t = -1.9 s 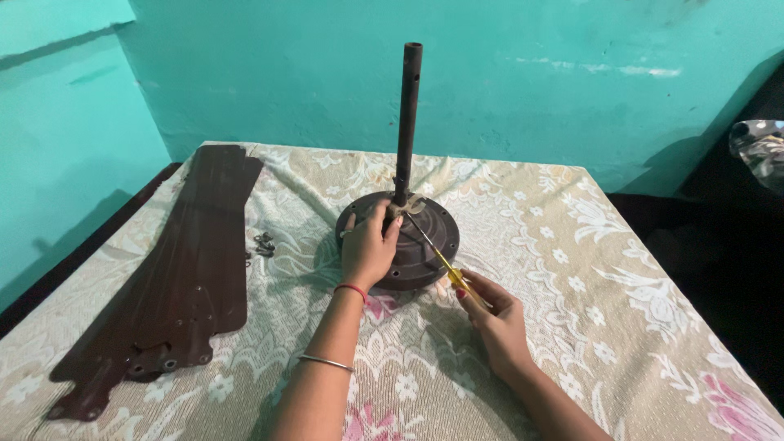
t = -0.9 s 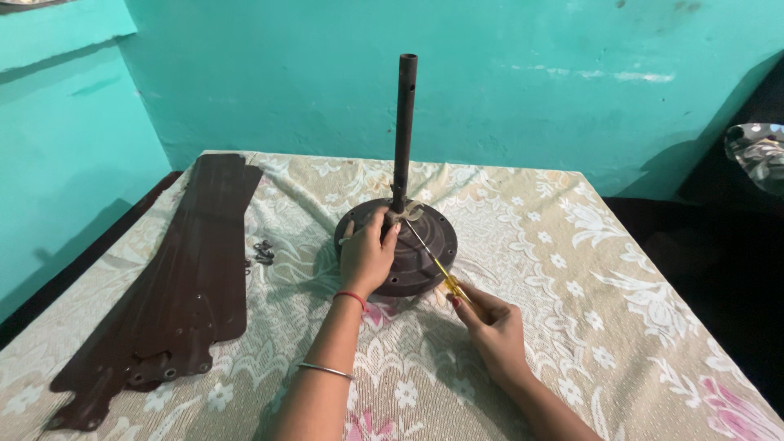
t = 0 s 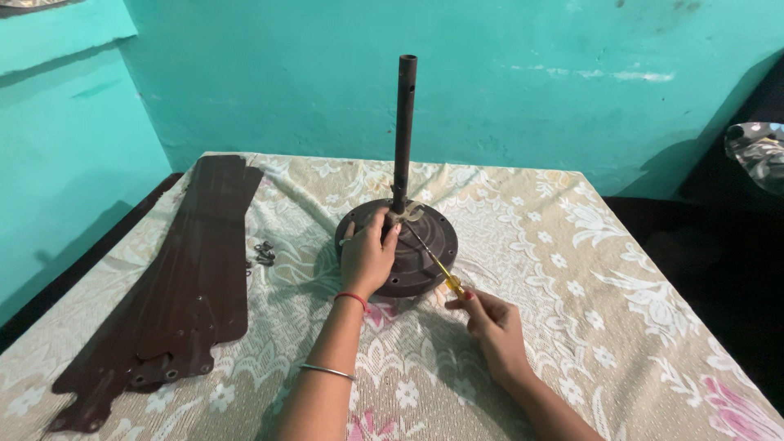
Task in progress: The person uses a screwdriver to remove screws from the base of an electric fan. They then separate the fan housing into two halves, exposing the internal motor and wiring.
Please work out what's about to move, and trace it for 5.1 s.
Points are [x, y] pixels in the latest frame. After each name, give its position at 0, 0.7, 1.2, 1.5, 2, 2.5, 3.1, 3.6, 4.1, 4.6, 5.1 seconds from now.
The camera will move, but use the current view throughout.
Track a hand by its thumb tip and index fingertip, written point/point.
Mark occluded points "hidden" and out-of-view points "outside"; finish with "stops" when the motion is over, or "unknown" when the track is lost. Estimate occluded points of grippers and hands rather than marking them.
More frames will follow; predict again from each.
right hand: [467, 297]/[459, 301] [462, 301]/[464, 282] [464, 302]/[465, 284] [467, 290]/[460, 286] [462, 298]/[462, 283] [466, 297]/[464, 283] [472, 294]/[465, 289] [462, 301]/[466, 283] [461, 305]/[464, 286] [463, 301]/[467, 286] [470, 298]/[464, 296]

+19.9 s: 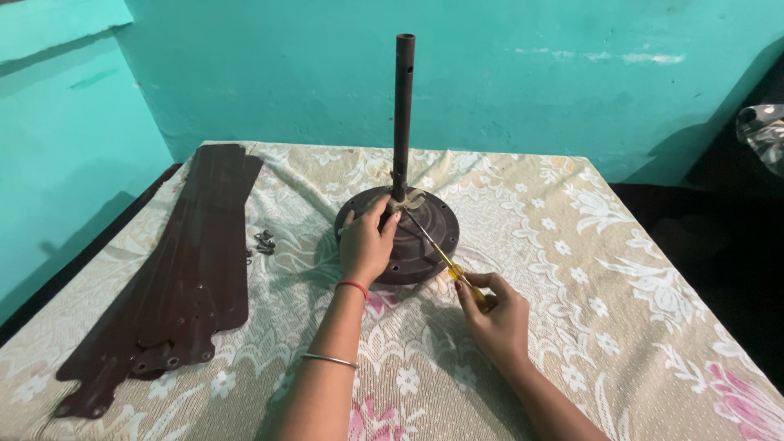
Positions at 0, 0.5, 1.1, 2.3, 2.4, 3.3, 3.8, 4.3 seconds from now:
yellow-handled screwdriver: [451, 267] [450, 270] [450, 270] [449, 270] [449, 270] [450, 268] [456, 268] [479, 253]
right hand: [462, 290]/[466, 282] [463, 286]/[461, 281] [463, 288]/[462, 280] [458, 290]/[462, 279] [456, 292]/[463, 278] [460, 288]/[463, 274] [460, 289]/[470, 277] [477, 276]/[481, 262]

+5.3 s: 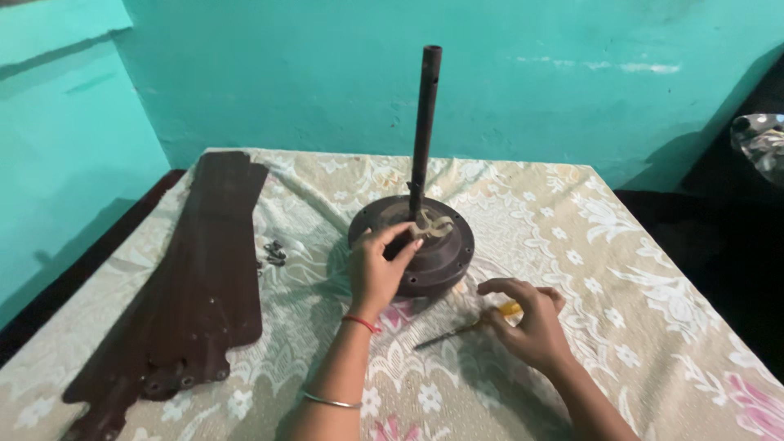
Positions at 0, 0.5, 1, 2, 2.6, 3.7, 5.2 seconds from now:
beige wire connector: [426, 228] [422, 226] [420, 226] [258, 225] [242, 235] [288, 245] [288, 245]
left hand: [419, 241]/[410, 225] [412, 243]/[404, 225] [413, 241]/[403, 226] [266, 235]/[246, 231] [249, 242]/[231, 234] [358, 230]/[341, 221] [352, 236]/[361, 232]
right hand: [485, 313]/[479, 292] [422, 234]/[432, 229] [435, 245]/[441, 236] [303, 231]/[308, 219] [298, 258]/[296, 250] [448, 218]/[457, 201] [477, 222]/[473, 240]

